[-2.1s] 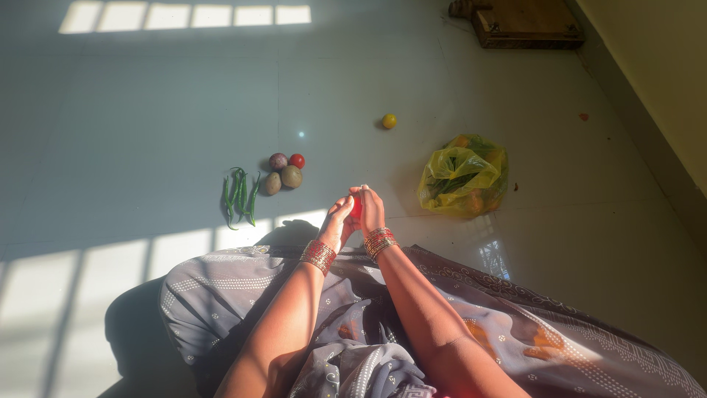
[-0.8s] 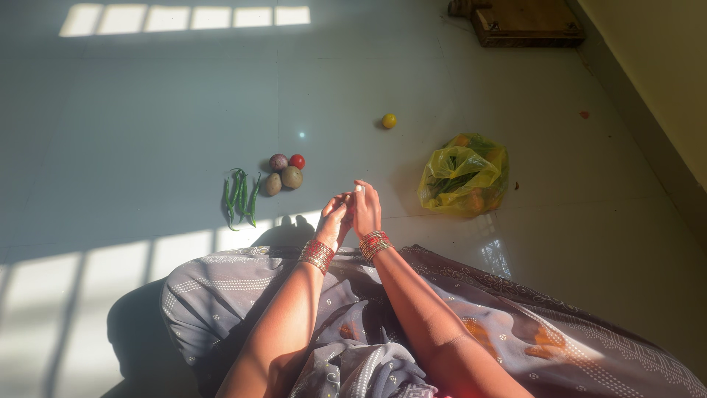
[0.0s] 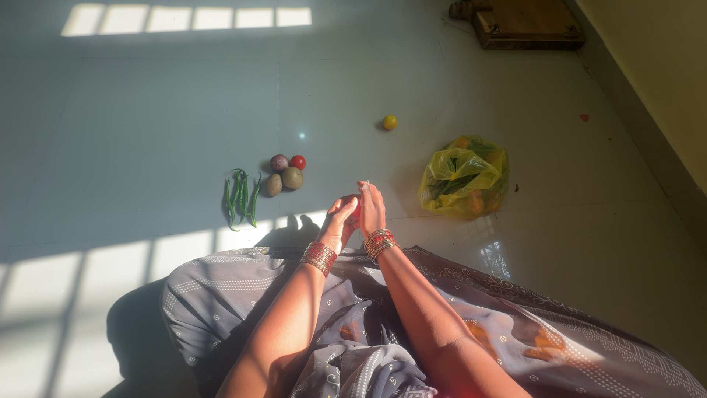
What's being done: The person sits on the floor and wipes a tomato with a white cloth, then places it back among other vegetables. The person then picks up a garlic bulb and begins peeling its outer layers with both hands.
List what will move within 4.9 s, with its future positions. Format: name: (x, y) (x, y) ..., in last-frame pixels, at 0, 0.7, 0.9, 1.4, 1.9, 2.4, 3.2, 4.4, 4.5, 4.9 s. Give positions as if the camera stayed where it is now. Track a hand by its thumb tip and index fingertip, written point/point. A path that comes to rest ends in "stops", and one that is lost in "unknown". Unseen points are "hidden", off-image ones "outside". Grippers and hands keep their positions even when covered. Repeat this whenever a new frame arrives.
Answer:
orange-red tomato: (356, 210) (352, 209) (351, 208) (336, 200) (334, 205) (347, 203) (337, 206) (354, 205) stops
small white cloth: (366, 184) (340, 195) (352, 192) (341, 191) (336, 190) (351, 188) (342, 191) (355, 189) stops
left hand: (352, 201)/(357, 198) (332, 193)/(344, 191) (348, 201)/(354, 195) (325, 191)/(339, 189) (323, 192)/(335, 188) (340, 193)/(350, 194) (331, 190)/(340, 191) (349, 198)/(354, 197) stops
right hand: (367, 185)/(359, 181) (343, 199)/(340, 182) (358, 189)/(346, 184) (348, 197)/(343, 182) (340, 198)/(341, 182) (358, 188)/(350, 185) (348, 194)/(345, 183) (362, 189)/(350, 186) stops

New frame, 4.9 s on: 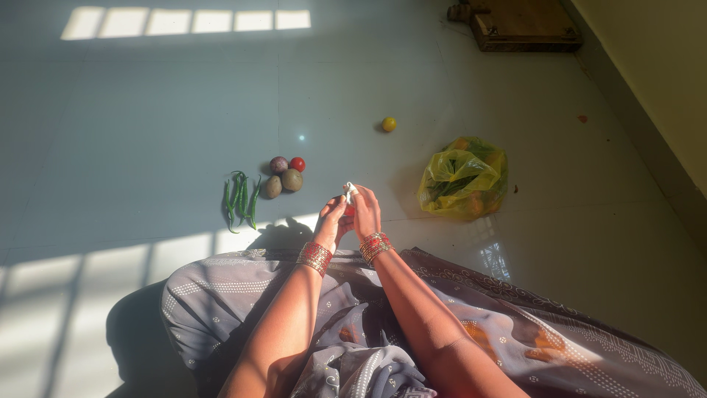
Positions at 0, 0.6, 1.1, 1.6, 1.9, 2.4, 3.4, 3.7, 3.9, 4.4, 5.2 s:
orange-red tomato: (348, 209) (341, 199) (337, 206) (350, 204) (335, 208) (337, 210) (335, 209) (345, 208) (333, 202) (348, 208) (341, 207)
small white cloth: (350, 191) (350, 190) (343, 192) (359, 192) (339, 195) (337, 196) (340, 195) (347, 192) (337, 195) (348, 192) (344, 191)
left hand: (342, 197)/(350, 195) (341, 199)/(344, 191) (335, 197)/(340, 192) (344, 200)/(351, 194) (328, 196)/(343, 196) (325, 199)/(344, 199) (326, 191)/(342, 196) (336, 193)/(351, 203) (319, 189)/(339, 197) (341, 194)/(352, 202) (335, 197)/(342, 191)
right hand: (356, 191)/(350, 187) (355, 192)/(350, 187) (348, 193)/(345, 185) (364, 191)/(353, 190) (344, 199)/(341, 188) (345, 194)/(340, 192) (343, 197)/(340, 191) (355, 191)/(344, 197) (342, 199)/(339, 188) (356, 192)/(345, 196) (350, 194)/(344, 187)

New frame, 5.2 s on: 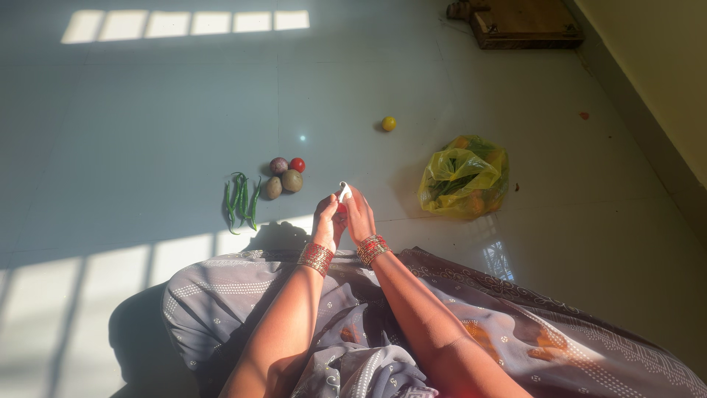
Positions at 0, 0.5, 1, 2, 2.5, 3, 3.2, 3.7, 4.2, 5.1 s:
left hand: (335, 197)/(341, 191) (341, 200)/(346, 193) (328, 198)/(340, 196) (344, 196)/(351, 200) (339, 195)/(344, 198) (324, 192)/(339, 197) (330, 192)/(342, 199) (326, 195)/(342, 198) (336, 198)/(352, 200) (321, 195)/(341, 195)
right hand: (349, 194)/(344, 187) (357, 192)/(346, 190) (345, 196)/(342, 189) (355, 191)/(346, 192) (349, 195)/(345, 191) (344, 196)/(339, 186) (348, 197)/(341, 188) (342, 198)/(337, 186) (353, 195)/(345, 191) (337, 201)/(335, 188)

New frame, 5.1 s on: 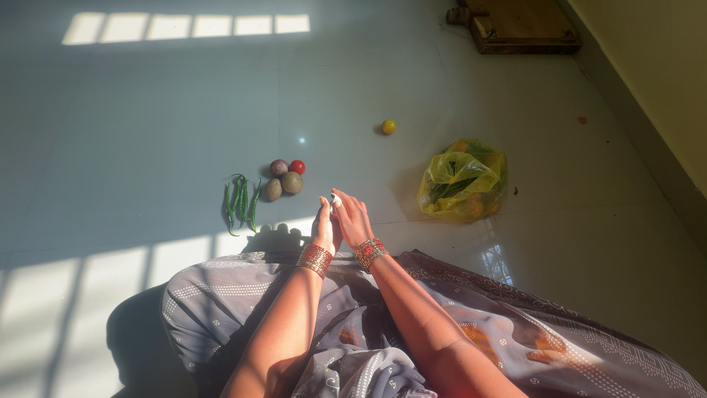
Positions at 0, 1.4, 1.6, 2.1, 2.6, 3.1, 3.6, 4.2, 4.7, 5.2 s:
orange-red tomato: (333, 213) (338, 213) (332, 214) (339, 212) (343, 213) (338, 215) (332, 216) (330, 213) (353, 219) (338, 213)
small white cloth: (336, 200) (340, 199) (335, 203) (340, 199) (345, 198) (339, 201) (334, 204) (334, 204) (356, 202) (341, 201)
left hand: (320, 197)/(340, 197) (327, 192)/(344, 205) (319, 193)/(338, 198) (325, 193)/(344, 209) (331, 196)/(345, 214) (329, 196)/(344, 205) (319, 197)/(341, 200) (321, 199)/(335, 214) (348, 204)/(357, 223) (329, 194)/(343, 201)
right hand: (337, 203)/(335, 190) (344, 198)/(337, 201) (336, 204)/(335, 193) (345, 200)/(338, 202) (348, 196)/(340, 208) (348, 198)/(339, 198) (336, 210)/(337, 194) (338, 206)/(332, 197) (358, 200)/(344, 208) (344, 202)/(342, 190)

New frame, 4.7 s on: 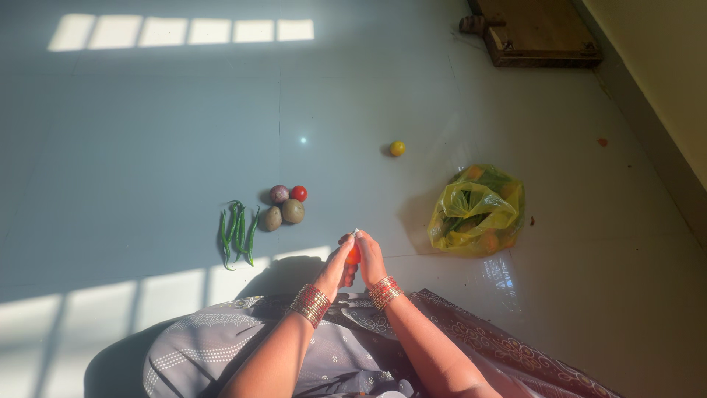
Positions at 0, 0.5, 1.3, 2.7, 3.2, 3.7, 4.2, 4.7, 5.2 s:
orange-red tomato: (352, 253) (337, 246) (350, 244) (353, 247) (336, 239) (336, 237) (352, 247) (347, 248) (330, 237)
small white cloth: (357, 234) (340, 237) (346, 229) (347, 228) (340, 230) (342, 229) (345, 232) (346, 230) (338, 232)
left hand: (348, 238)/(357, 257) (328, 225)/(343, 233) (344, 233)/(352, 247) (347, 232)/(358, 250) (324, 222)/(344, 235) (325, 225)/(340, 237) (347, 235)/(355, 250) (342, 235)/(352, 244) (322, 225)/(335, 235)
right hand: (359, 234)/(344, 240) (343, 239)/(342, 223) (359, 224)/(341, 221) (361, 226)/(345, 225) (345, 238)/(342, 220) (346, 236)/(340, 220) (360, 228)/(343, 227) (354, 233)/(342, 226) (342, 240)/(340, 220)

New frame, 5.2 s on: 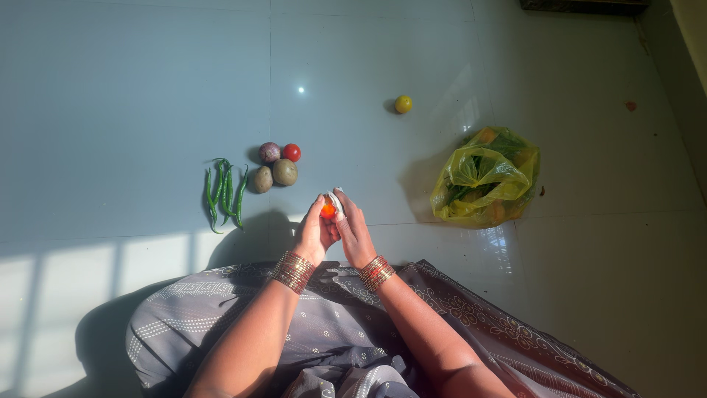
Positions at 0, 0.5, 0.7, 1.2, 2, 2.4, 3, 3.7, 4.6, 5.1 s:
orange-red tomato: (328, 209) (343, 214) (328, 206) (342, 212) (326, 207) (347, 224) (340, 222) (342, 222) (338, 214) (353, 217)
small white cloth: (336, 205) (344, 200) (336, 202) (343, 198) (333, 201) (344, 199) (342, 199) (348, 196) (344, 199) (354, 203)
left hand: (320, 196)/(333, 207) (336, 202)/(349, 214) (318, 194)/(335, 205) (333, 199)/(346, 209) (318, 194)/(331, 200) (345, 214)/(354, 217) (338, 209)/(344, 205) (343, 216)/(345, 207) (335, 202)/(340, 200) (352, 214)/(354, 208)
right hand: (340, 214)/(339, 192) (355, 206)/(342, 196) (339, 214)/(340, 190) (355, 206)/(343, 189) (341, 215)/(338, 192) (356, 206)/(346, 190) (348, 211)/(341, 191) (351, 209)/(346, 188) (349, 208)/(345, 189) (365, 201)/(354, 189)

